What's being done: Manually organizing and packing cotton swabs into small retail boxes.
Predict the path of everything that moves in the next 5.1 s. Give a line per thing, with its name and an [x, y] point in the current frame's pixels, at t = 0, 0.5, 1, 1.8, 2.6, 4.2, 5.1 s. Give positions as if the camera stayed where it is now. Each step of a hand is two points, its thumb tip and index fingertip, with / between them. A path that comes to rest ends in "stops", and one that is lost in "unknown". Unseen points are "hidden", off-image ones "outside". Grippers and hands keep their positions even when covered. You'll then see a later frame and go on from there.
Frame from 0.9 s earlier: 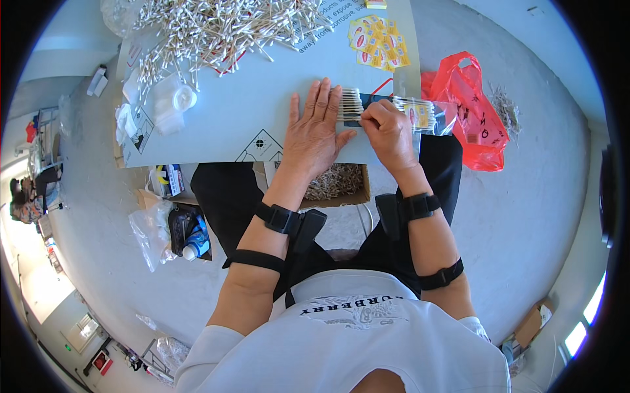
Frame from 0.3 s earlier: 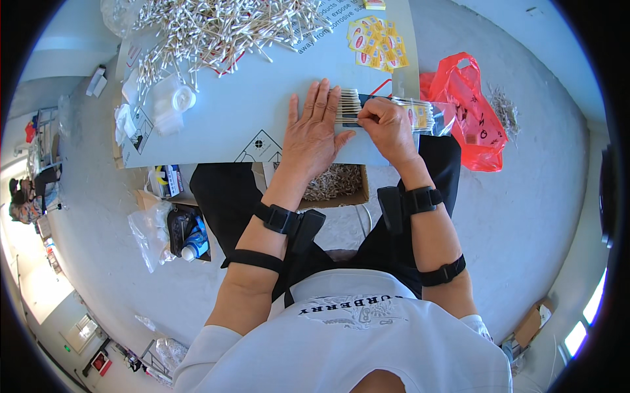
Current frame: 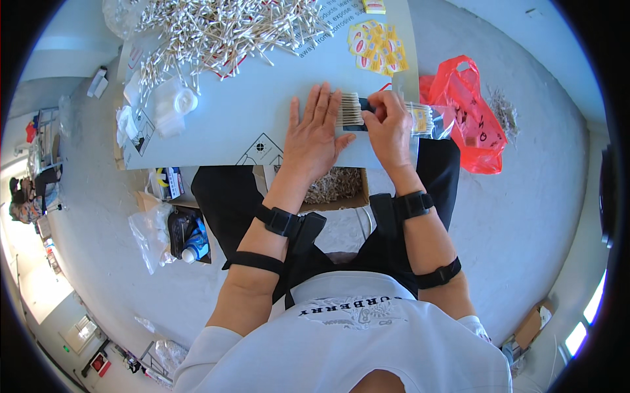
row of cotton swabs: [353, 109] [352, 110] [350, 110] [390, 115] stops
clear swab packet with yellow label: [424, 120] [424, 120] [424, 120] [422, 120] [415, 118] stops
right hand: [368, 117]/[369, 106] [355, 127]/[359, 92] [358, 124]/[355, 95] [407, 121]/[416, 96] [402, 122]/[411, 95] [399, 123]/[405, 97] unknown

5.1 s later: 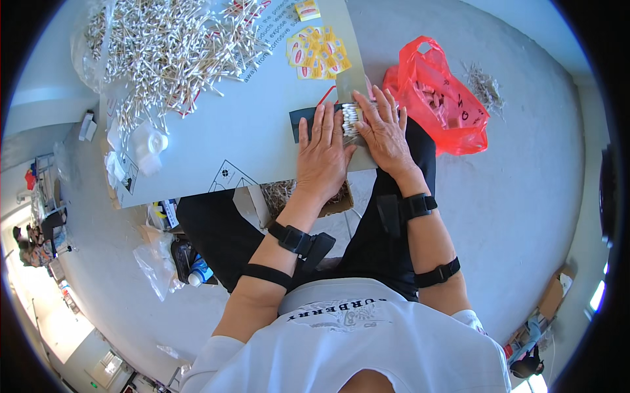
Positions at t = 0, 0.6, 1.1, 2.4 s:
row of cotton swabs: [344, 121] [344, 120] [343, 120] [358, 117]
left hand: [351, 146]/[335, 111] [348, 140]/[340, 102] [339, 112]/[318, 78] [354, 114]/[336, 88]

